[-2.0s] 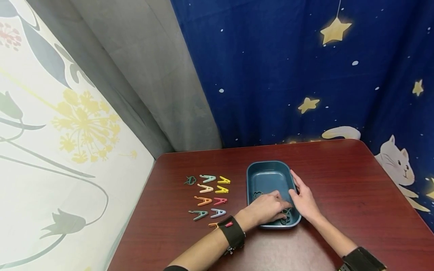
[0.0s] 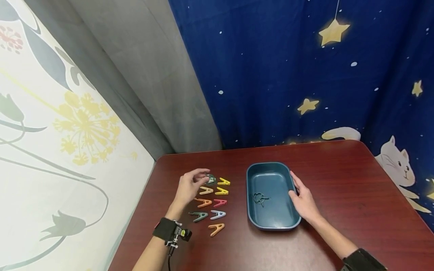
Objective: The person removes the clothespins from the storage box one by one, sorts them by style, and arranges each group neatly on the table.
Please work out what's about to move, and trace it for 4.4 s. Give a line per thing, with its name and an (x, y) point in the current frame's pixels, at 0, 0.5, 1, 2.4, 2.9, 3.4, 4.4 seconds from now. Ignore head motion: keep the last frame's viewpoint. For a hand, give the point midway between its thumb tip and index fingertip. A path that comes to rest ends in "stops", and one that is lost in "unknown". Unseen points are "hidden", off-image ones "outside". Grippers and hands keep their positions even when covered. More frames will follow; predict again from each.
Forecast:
dark green ring-shaped clip: (210, 179) (189, 185) (187, 193) stops
left hand: (205, 175) (183, 181) (180, 190) (188, 167) (222, 159) (252, 171) (264, 188)

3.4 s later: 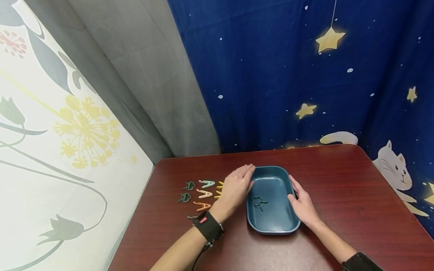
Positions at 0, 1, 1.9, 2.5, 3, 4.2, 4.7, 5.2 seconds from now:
dark green ring-shaped clip: (259, 202) hidden (273, 205) (276, 207) (275, 197) (206, 176) (189, 192) (183, 205)
left hand: (251, 174) (263, 191) (271, 202) (275, 205) (277, 196) (204, 176) (183, 193) (176, 203)

